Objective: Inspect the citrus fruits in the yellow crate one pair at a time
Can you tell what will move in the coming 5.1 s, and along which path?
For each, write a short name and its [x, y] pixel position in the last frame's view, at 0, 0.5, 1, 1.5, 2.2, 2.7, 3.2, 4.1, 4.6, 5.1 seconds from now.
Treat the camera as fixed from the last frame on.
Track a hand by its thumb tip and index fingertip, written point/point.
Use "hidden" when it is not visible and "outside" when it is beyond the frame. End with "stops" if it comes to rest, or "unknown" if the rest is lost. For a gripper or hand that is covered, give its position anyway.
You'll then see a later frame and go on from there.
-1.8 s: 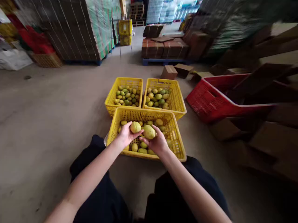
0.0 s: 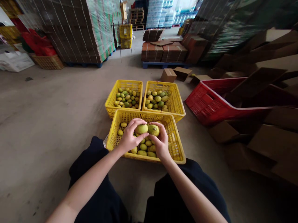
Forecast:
smaller oval yellow-green lemon: [142, 129] [141, 129] [142, 130] [148, 129] [157, 129] [157, 128] [157, 129] [152, 133] [152, 133] [149, 130]
larger pear-shaped yellow lemon: [153, 130] [153, 129] [148, 131] [143, 133] [144, 128] [140, 126] [139, 125] [139, 133] [138, 133] [133, 134]
left hand: [148, 133]/[148, 125] [148, 132]/[142, 124] [139, 125]/[145, 122] [137, 121]/[145, 122] [147, 127]/[147, 126] [145, 131]/[143, 118] [147, 129]/[141, 120] [137, 125]/[145, 131] [137, 126]/[143, 128] [131, 123]/[135, 125]
right hand: [150, 134]/[152, 125] [150, 131]/[152, 123] [147, 128]/[146, 121] [143, 129]/[144, 125] [160, 123]/[150, 126] [152, 127]/[154, 120] [153, 127]/[153, 122] [154, 126]/[150, 129] [155, 127]/[150, 130] [150, 126]/[148, 125]

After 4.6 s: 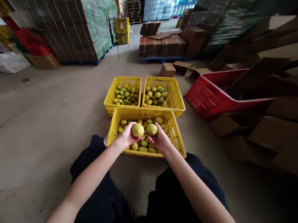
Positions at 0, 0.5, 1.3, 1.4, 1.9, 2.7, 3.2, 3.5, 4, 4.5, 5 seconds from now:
smaller oval yellow-green lemon: [152, 129] [148, 127] [140, 126] [140, 124] [132, 130] [133, 128] [131, 128] [132, 128] [130, 128] [131, 128] [134, 127]
larger pear-shaped yellow lemon: [138, 130] [132, 131] [134, 136] [136, 135] [148, 125] [152, 132] stops
left hand: [136, 123]/[142, 125] [130, 120]/[134, 123] [136, 121]/[143, 120] [136, 118]/[142, 118] [131, 121]/[134, 122] [130, 121]/[135, 122] [132, 120]/[135, 121] [134, 120]/[134, 121] [131, 121]/[133, 122] [129, 120]/[136, 122] [131, 119]/[137, 120]
right hand: [154, 123]/[149, 127] [149, 122]/[147, 121] [131, 142]/[135, 127] [133, 141]/[138, 126] [150, 124]/[148, 123] [156, 126]/[150, 126] [153, 125]/[148, 126] [151, 126]/[147, 127] [151, 123]/[148, 125] [150, 123]/[149, 125] [153, 128]/[148, 127]

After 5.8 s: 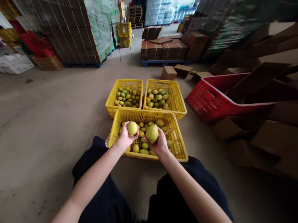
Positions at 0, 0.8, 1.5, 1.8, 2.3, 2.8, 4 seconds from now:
smaller oval yellow-green lemon: [132, 128] [132, 128] [134, 126] [134, 125] [136, 127] [137, 126] [137, 124]
left hand: [130, 122]/[135, 123] [129, 119]/[133, 122] [131, 121]/[136, 122] [131, 121]/[137, 121] [133, 122]/[139, 123] [133, 120]/[142, 123] [143, 125]/[139, 118]
right hand: [156, 128]/[152, 129] [156, 129]/[152, 129] [153, 127]/[151, 128] [152, 127]/[150, 128] [153, 128]/[149, 128] [152, 127]/[150, 128] [146, 131]/[153, 121]

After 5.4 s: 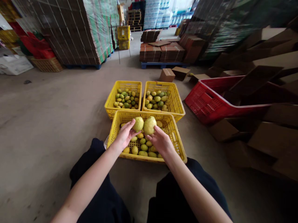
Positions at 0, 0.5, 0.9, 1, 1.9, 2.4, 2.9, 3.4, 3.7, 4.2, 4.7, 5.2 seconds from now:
smaller oval yellow-green lemon: [138, 124] [135, 124] [139, 127] [141, 127] [142, 132] [139, 134] [143, 137] [140, 136] [137, 134] [137, 135] [135, 136] [132, 137]
larger pear-shaped yellow lemon: [149, 126] [146, 127] [150, 129] [151, 131] [153, 137] [150, 139] [154, 137] [151, 139] [149, 140] [153, 138] [151, 139] [151, 141]
left hand: [135, 119]/[137, 121] [133, 119]/[136, 121] [142, 122]/[139, 125] [141, 120]/[140, 125] [141, 130]/[138, 130] [145, 134]/[142, 132] [146, 136]/[143, 134] [136, 130]/[139, 132] [143, 134]/[139, 133] [136, 128]/[141, 134] [134, 126]/[140, 132] [133, 128]/[136, 130]
right hand: [154, 126]/[151, 126] [152, 126]/[150, 124] [147, 130]/[149, 126] [148, 130]/[149, 127] [156, 129]/[155, 132] [156, 130]/[151, 134] [161, 130]/[157, 134] [153, 129]/[150, 131] [154, 130]/[151, 135] [157, 132]/[154, 134] [153, 131]/[151, 132] [152, 131]/[150, 134]

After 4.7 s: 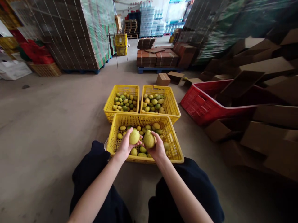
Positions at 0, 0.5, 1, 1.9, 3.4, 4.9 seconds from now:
smaller oval yellow-green lemon: [134, 137] [132, 138] [132, 140] [132, 139] [133, 134] [139, 130]
larger pear-shaped yellow lemon: [149, 139] [149, 141] [150, 141] [151, 142] [149, 139] [151, 132]
left hand: [133, 127]/[138, 132] [132, 128]/[135, 131] [133, 130]/[134, 132] [133, 129]/[132, 130] [130, 131]/[136, 132] [142, 135]/[134, 125]
right hand: [151, 131]/[149, 133] [150, 132]/[149, 134] [150, 132]/[147, 135] [151, 133]/[150, 134] [151, 134]/[148, 135] [146, 138]/[154, 125]

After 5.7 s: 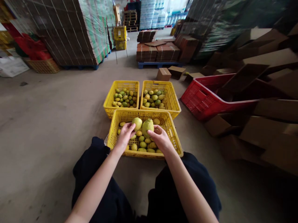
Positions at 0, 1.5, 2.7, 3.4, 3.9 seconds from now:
smaller oval yellow-green lemon: [137, 124] [137, 124] [134, 132] stops
larger pear-shaped yellow lemon: [148, 128] [148, 126] [152, 134] [149, 129] [154, 131]
right hand: [148, 131]/[150, 128] [153, 127]/[150, 124] [156, 125]/[147, 125] [154, 124]/[149, 120] [157, 125]/[151, 120]

